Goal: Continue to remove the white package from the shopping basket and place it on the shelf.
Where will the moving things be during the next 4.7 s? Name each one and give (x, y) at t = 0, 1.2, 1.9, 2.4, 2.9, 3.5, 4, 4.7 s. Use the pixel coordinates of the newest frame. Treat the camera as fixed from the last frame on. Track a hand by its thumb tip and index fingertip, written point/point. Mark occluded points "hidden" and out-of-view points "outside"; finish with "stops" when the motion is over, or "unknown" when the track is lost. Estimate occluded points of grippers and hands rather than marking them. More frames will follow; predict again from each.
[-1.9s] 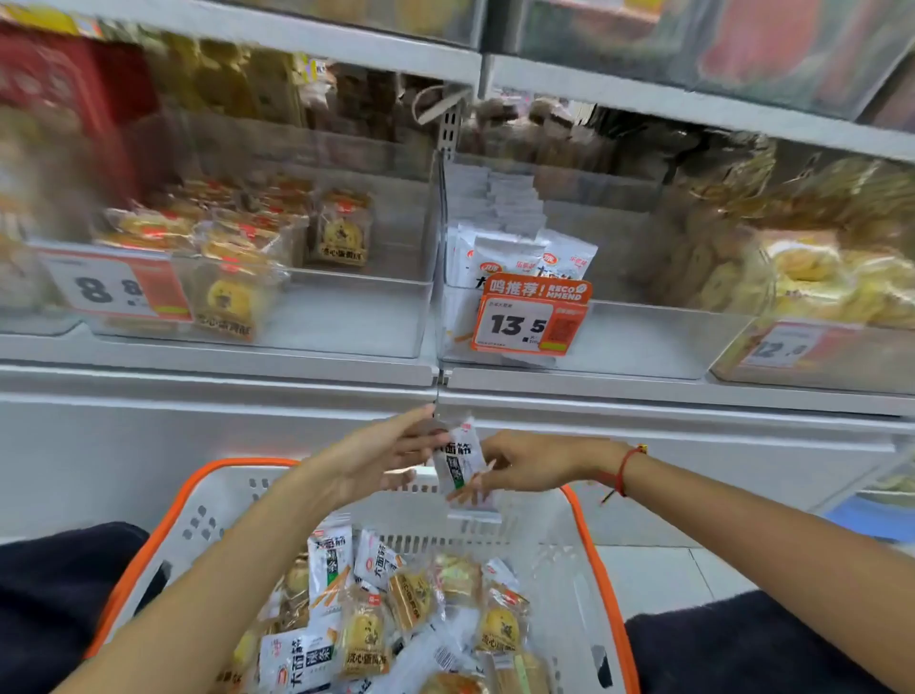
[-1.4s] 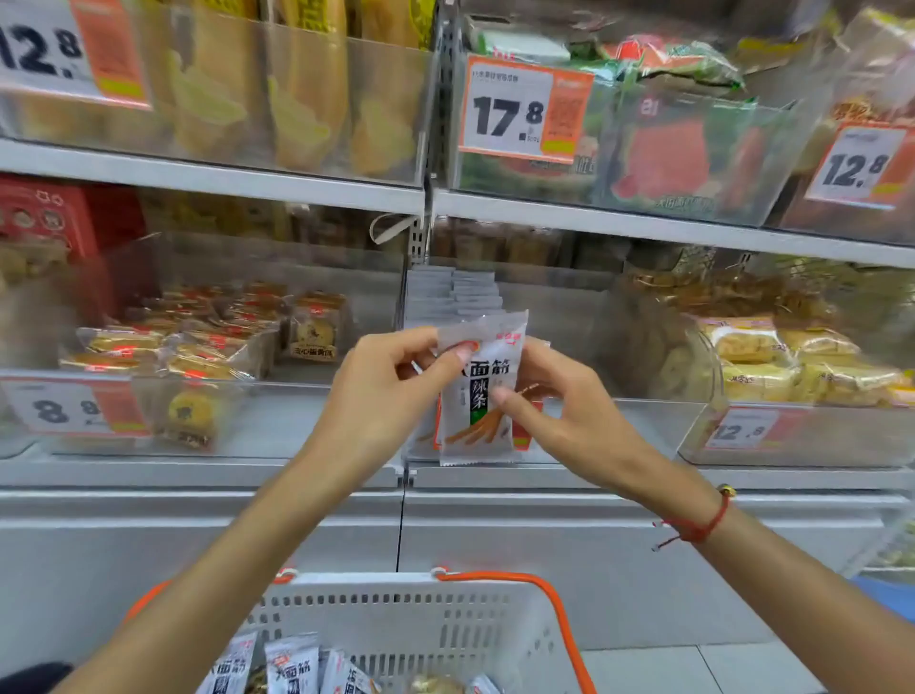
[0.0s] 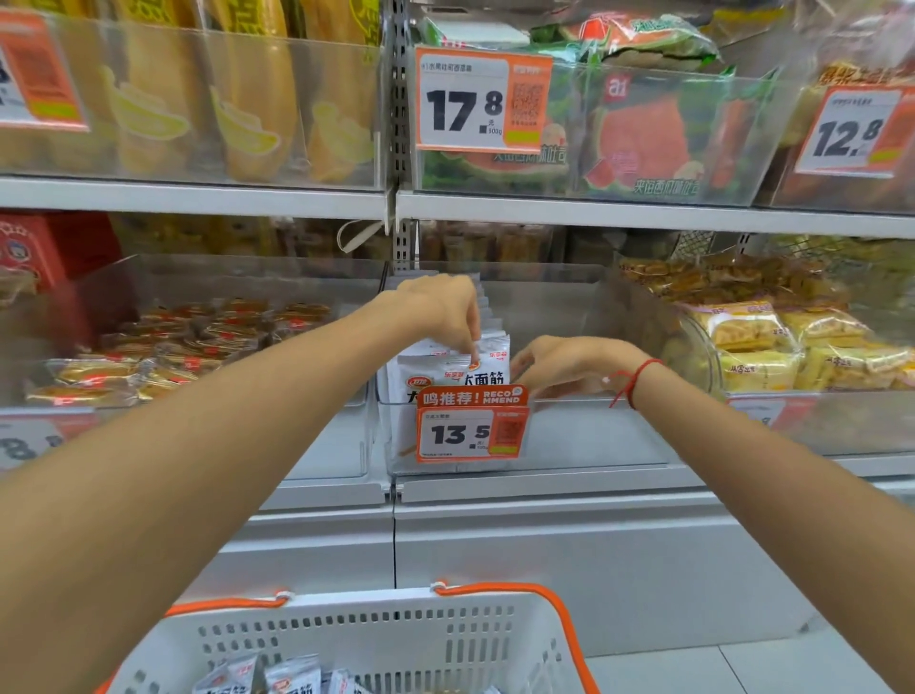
white snack packet: outside outside outside outside outside (411, 517) (507, 299) (507, 369)
left hand: (486, 356)/(477, 343) (423, 481)/(432, 482) outside outside (375, 680)/(382, 653) (384, 446)/(430, 511) (500, 291)/(501, 281) (491, 335)/(492, 330)
right hand: (495, 404)/(498, 397) (464, 517)/(462, 518) outside outside (380, 693)/(380, 660) (460, 526)/(441, 498) (534, 309)/(534, 293) (511, 388)/(509, 380)

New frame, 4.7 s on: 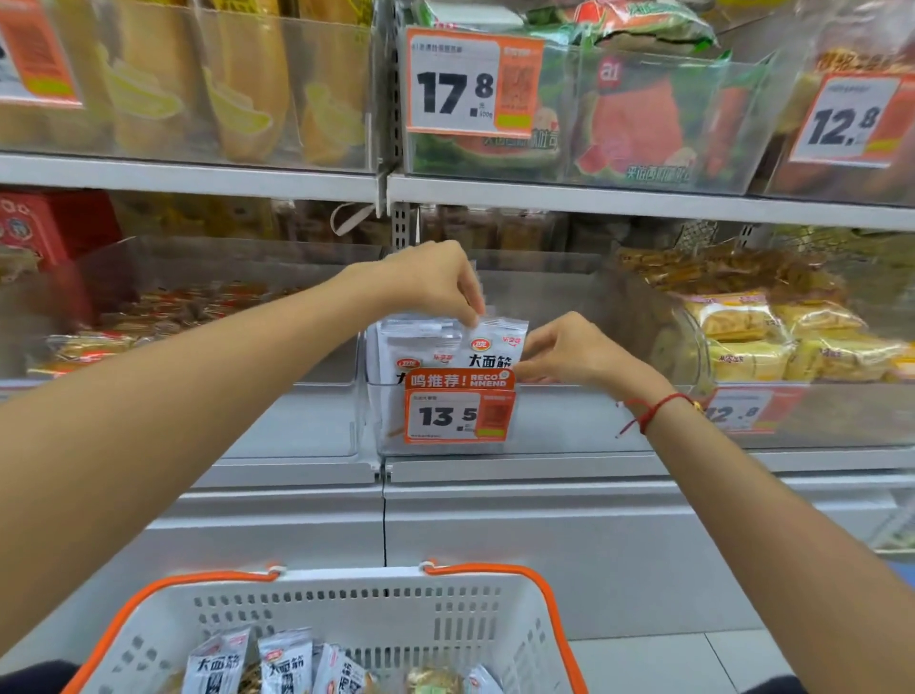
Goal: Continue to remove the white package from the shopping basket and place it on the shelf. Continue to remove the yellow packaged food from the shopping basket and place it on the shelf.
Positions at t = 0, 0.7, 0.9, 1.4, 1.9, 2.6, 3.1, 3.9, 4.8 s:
yellow pastry in clear wrapper: outside outside outside outside outside outside (301, 572) (255, 320) (311, 343)
left hand: (480, 320)/(483, 315) (470, 329)/(474, 322) (463, 315)/(470, 298) (367, 506)/(375, 502) outside (325, 650)/outside (289, 564)/(281, 561) (176, 324)/(196, 327) (196, 358)/(203, 354)
right hand: (500, 373)/(499, 365) (493, 344)/(496, 347) (513, 323)/(522, 314) (425, 528)/(421, 530) outside/(379, 693) outside/(356, 659) (275, 626)/(287, 506) (233, 310)/(257, 287) (308, 342)/(300, 319)

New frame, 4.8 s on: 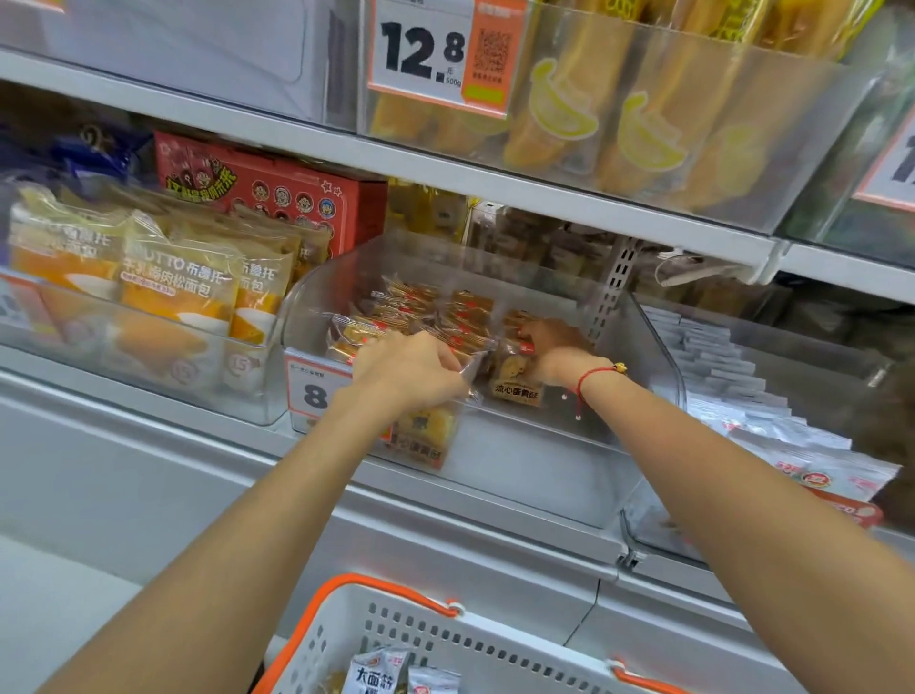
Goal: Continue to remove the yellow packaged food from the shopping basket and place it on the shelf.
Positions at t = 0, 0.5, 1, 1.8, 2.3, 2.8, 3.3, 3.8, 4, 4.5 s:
yellow pastry in clear wrapper: outside outside outside outside outside (524, 646) (587, 389) (515, 384) (515, 379) (504, 378)
left hand: (472, 377)/(469, 371) (472, 377)/(470, 367) (466, 335)/(467, 329) outside outside (501, 611)/(480, 623) (462, 369)/(449, 375) (450, 366)/(441, 372) stops
right hand: (530, 373)/(522, 346) (505, 373)/(512, 335) (526, 358)/(526, 318) outside outside (531, 638)/(533, 591) (596, 376)/(614, 344) (518, 370)/(521, 359) (521, 395)/(531, 352) (511, 383)/(512, 344)

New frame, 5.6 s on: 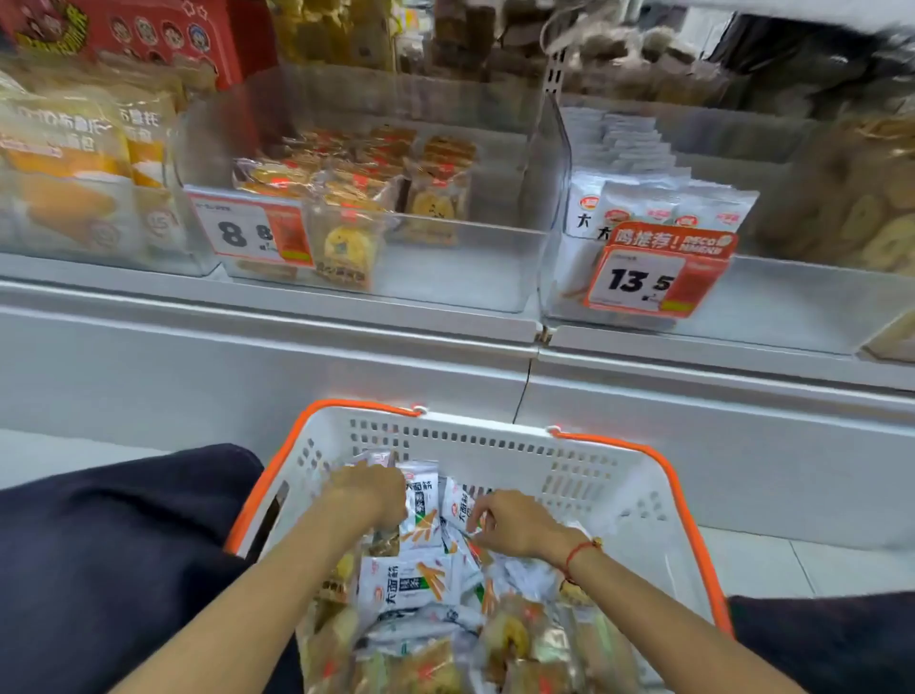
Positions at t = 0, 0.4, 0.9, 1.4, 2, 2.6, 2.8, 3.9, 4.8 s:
yellow pastry in clear wrapper: (506, 637) (514, 634) (505, 578) (453, 403) (447, 177) (424, 171) (442, 161) (424, 214) (427, 220)
left hand: (391, 502)/(389, 491) (449, 573)/(447, 581) (482, 577)/(483, 552) (441, 393)/(436, 394) (370, 174)/(392, 197) (345, 182)/(360, 219) (352, 187)/(373, 215) (354, 188)/(377, 193) (444, 480)/(447, 472)
right hand: (474, 529)/(467, 525) (502, 636)/(501, 602) (493, 536)/(520, 551) (457, 354)/(450, 366) (446, 171)/(449, 125) (424, 159)/(448, 119) (444, 153)/(457, 113) (430, 207)/(421, 174) (510, 507)/(498, 501)

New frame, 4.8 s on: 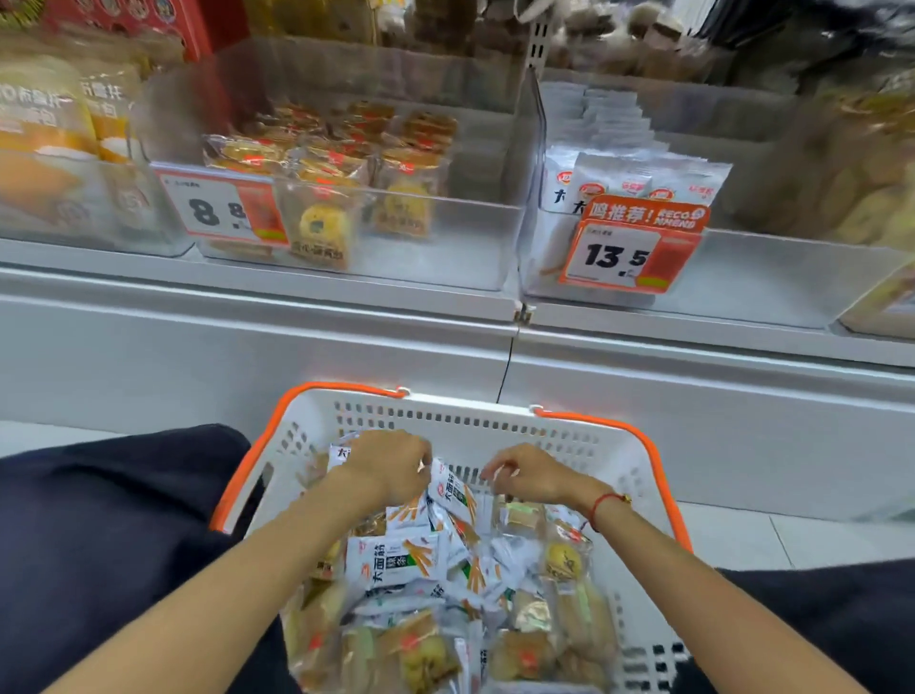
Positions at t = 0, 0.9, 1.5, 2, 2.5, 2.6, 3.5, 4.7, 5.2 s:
yellow pastry in clear wrapper: (422, 655) (442, 565) (405, 318) (407, 67) (389, 202) (389, 205) (398, 207) stops
yellow pastry in clear wrapper: (520, 517) (520, 517) (520, 517) (520, 517) (520, 517) (520, 517) (520, 517) (517, 516) (488, 470)
left hand: (427, 458)/(430, 452) (429, 528)/(427, 523) (386, 307)/(390, 296) (298, 144)/(339, 154) (324, 161)/(340, 196) (320, 156)/(340, 192) (396, 254)/(395, 270) (519, 533)/(502, 510) (475, 490)/(479, 452)
right hand: (493, 485)/(481, 479) (448, 541)/(447, 540) (430, 307)/(438, 285) (430, 81)/(448, 40) (395, 193)/(402, 162) (389, 191)/(386, 160) (440, 286)/(435, 280) (515, 535)/(533, 504) (494, 467)/(499, 481)

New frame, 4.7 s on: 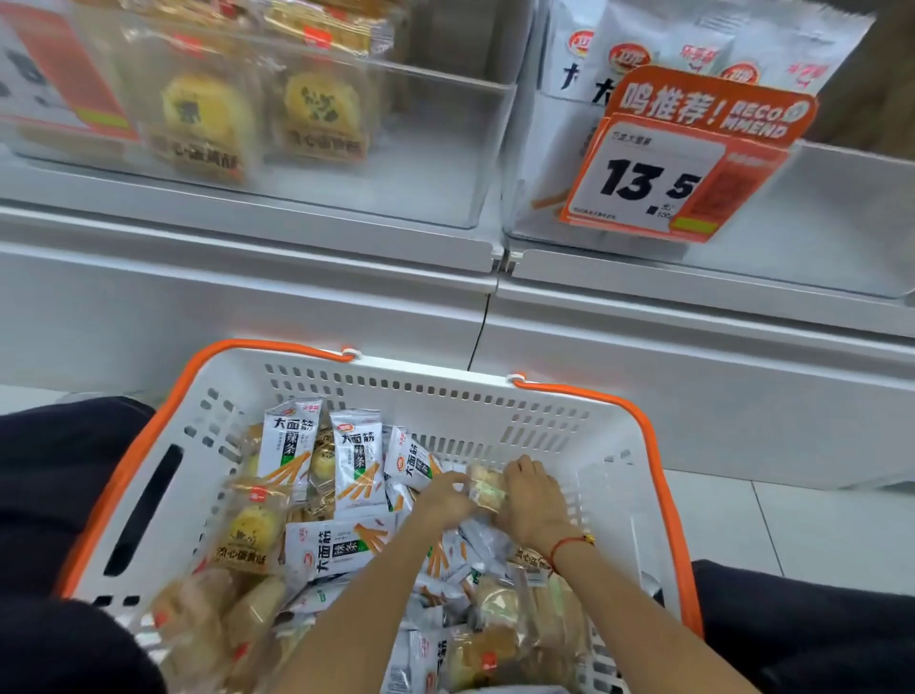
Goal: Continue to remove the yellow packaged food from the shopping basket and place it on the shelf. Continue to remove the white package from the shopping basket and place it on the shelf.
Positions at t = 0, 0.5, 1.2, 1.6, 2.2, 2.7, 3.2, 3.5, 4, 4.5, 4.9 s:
yellow pastry in clear wrapper: (488, 489) (453, 455) (331, 45) outside (296, 73) (279, 90) (311, 111) stops
white snack packet: (340, 547) (340, 547) (340, 547) (340, 547) (340, 547) (340, 547) (340, 547) (340, 547) (340, 547) (378, 516) (414, 398)
left hand: (489, 511)/(472, 481) (437, 476)/(445, 428) (306, 95)/(346, 105) outside outside/(177, 48) outside/(213, 46) outside/(302, 9) (340, 290)/(347, 296) (348, 513)/(355, 491) (373, 510)/(374, 490) (396, 379)/(385, 372)
right hand: (484, 511)/(507, 475) (461, 453)/(467, 464) outside outside (295, 78)/(300, 38) (279, 63)/(307, 88) (404, 59)/(376, 33) (463, 356)/(442, 355) (428, 523)/(415, 505) (399, 525)/(401, 519) (446, 404)/(463, 411)

